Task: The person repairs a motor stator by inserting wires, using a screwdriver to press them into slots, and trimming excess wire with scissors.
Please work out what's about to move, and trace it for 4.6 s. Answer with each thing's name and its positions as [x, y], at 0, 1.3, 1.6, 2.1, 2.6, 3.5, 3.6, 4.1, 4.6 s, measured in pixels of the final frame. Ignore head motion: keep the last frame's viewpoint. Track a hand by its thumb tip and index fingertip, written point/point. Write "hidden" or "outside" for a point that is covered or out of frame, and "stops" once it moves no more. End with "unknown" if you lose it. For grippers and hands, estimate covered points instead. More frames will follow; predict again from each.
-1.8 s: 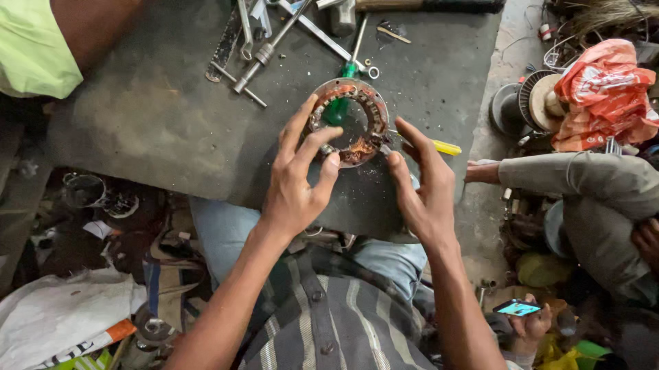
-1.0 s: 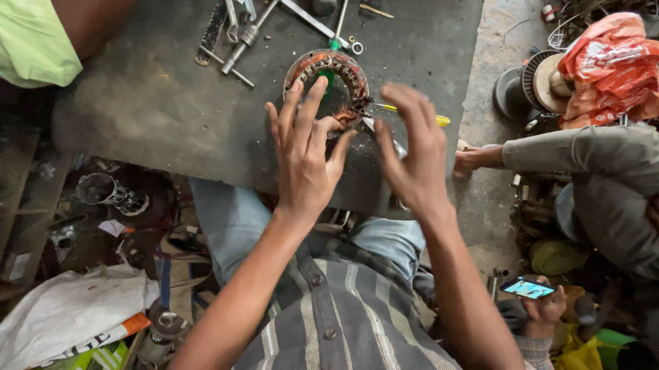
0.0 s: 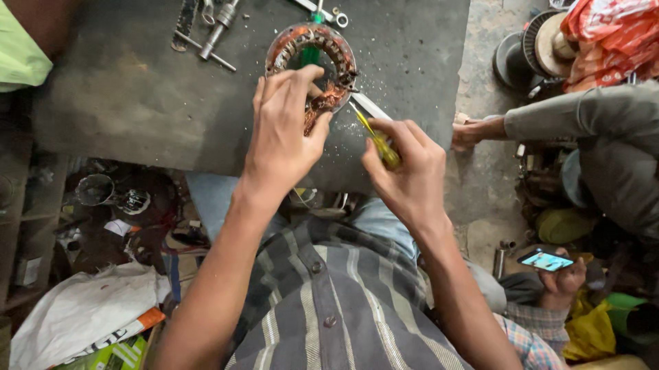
small yellow screwdriver: [379, 142] [321, 100] [311, 100] hidden hidden [370, 114] [372, 116] [373, 115] [347, 112]
left hand: [326, 116]/[319, 68] [345, 110]/[325, 84] [345, 108]/[323, 86] [343, 107]/[322, 84] [338, 107]/[323, 82] [331, 108]/[322, 83] [329, 106]/[321, 83] [325, 100]/[317, 95] [316, 101]/[317, 95]
right hand: [371, 142]/[374, 122] [353, 103]/[322, 92] [359, 76]/[326, 78] [331, 88]/[342, 79] [335, 100]/[349, 90] [361, 110]/[366, 104] [360, 112]/[366, 106] [349, 103]/[360, 107] [348, 115]/[349, 108]

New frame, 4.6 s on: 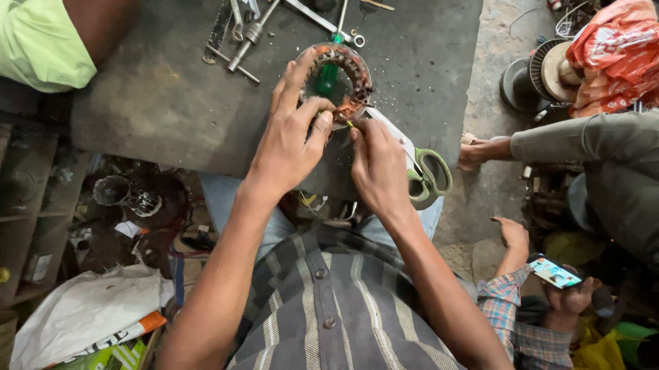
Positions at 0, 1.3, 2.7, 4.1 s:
small yellow screwdriver: [353, 127] [376, 143] [377, 138] [368, 146]
left hand: [326, 117]/[327, 112] [341, 142]/[339, 130] [338, 144]/[337, 130] [341, 119]/[342, 107]

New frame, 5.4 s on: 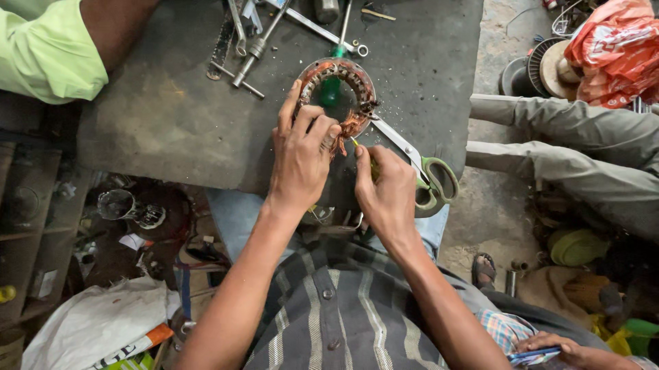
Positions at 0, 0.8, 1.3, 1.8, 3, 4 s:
small yellow screwdriver: [366, 157] [353, 150] [358, 155] [380, 167] [385, 160] [368, 91]
left hand: [339, 127]/[335, 126] [319, 143]/[331, 130] [317, 145]/[332, 134] [323, 149]/[335, 135] [351, 155]/[345, 135] [337, 153]/[340, 148]
right hand: [361, 151]/[366, 158] [353, 148]/[361, 155] [358, 154]/[362, 152] [370, 155]/[373, 155] [372, 157]/[377, 147] [361, 92]/[363, 80]

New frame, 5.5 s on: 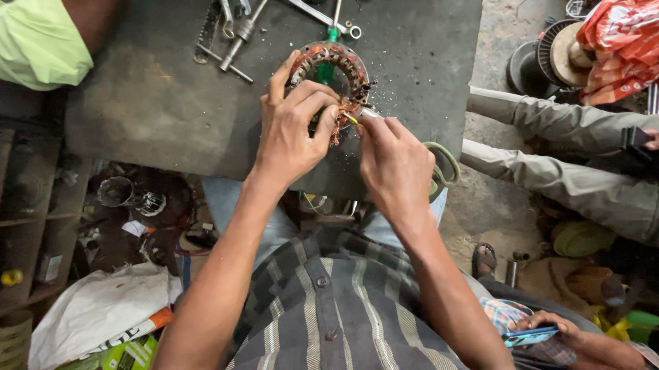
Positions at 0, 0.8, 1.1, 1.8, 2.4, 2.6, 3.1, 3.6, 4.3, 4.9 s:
small yellow screwdriver: [356, 123] [373, 154] [379, 146] [361, 125] [370, 131] [370, 132] [358, 130] stops
left hand: [335, 109]/[334, 106] [325, 113]/[325, 101] [340, 157]/[337, 122] [343, 122]/[343, 115] [330, 113]/[336, 104] [331, 114]/[334, 103] [331, 114]/[326, 112] [333, 119]/[327, 112] [331, 116]/[329, 111] [331, 114]/[331, 110]
right hand: [361, 129]/[364, 123] [358, 145]/[364, 144] [365, 138]/[370, 135] [362, 131]/[375, 140] [362, 130]/[360, 120] [361, 133]/[360, 119] [356, 132]/[360, 123] [358, 134]/[362, 125] [363, 131]/[359, 118] [359, 133]/[364, 127]

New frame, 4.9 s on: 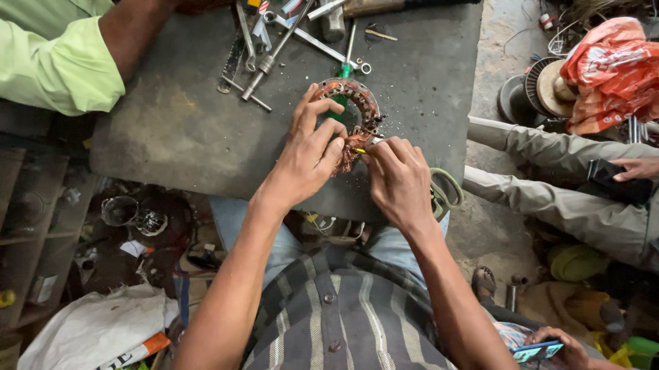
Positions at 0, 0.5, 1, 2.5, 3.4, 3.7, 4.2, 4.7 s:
motor stator with copper windings: [342, 115] [343, 115] [337, 117] stops
small yellow screwdriver: [362, 152] [394, 181] [383, 170] [392, 165] [383, 172] [375, 164] stops
left hand: [340, 141]/[340, 138] [342, 145]/[339, 129] [344, 171]/[349, 153] [343, 160]/[341, 155] [346, 166]/[335, 151] [327, 150]/[326, 129] [336, 126]/[342, 140] [330, 142]/[336, 140]
right hand: [366, 158]/[370, 153] [390, 180]/[393, 174] [376, 173]/[376, 158] [380, 165]/[386, 156] [373, 172]/[376, 159] [368, 163]/[373, 157] [363, 164]/[368, 156] [367, 165]/[365, 155]

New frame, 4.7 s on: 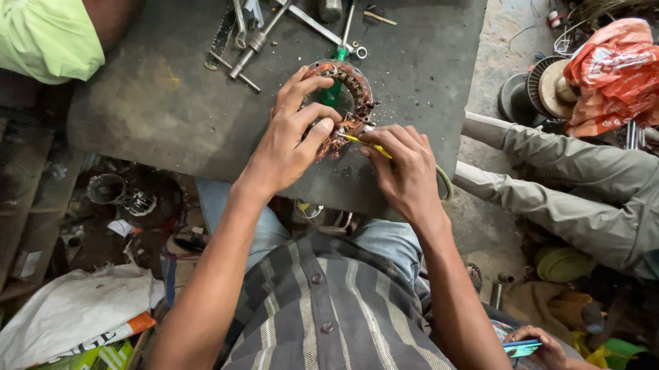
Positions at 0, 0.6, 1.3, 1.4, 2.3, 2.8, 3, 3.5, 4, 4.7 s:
small yellow screwdriver: [373, 146] [394, 175] [390, 171] [391, 164] [380, 137] [363, 128] [364, 128] [388, 177] [367, 69] [377, 69]
left hand: [329, 124]/[335, 122] [341, 129]/[343, 117] [343, 125]/[344, 128] [343, 122]/[343, 129] [339, 130]/[344, 131] [338, 128]/[343, 124] [326, 132]/[329, 97] [347, 155]/[347, 136] [344, 150]/[342, 137] [340, 165]/[339, 160]
right hand: [364, 150]/[363, 139] [386, 176]/[388, 166] [380, 171]/[380, 162] [381, 160]/[384, 151] [377, 138]/[380, 131] [375, 132]/[378, 127] [368, 120]/[371, 117] [400, 177]/[398, 175] [339, 125]/[372, 61] [358, 100]/[375, 74]

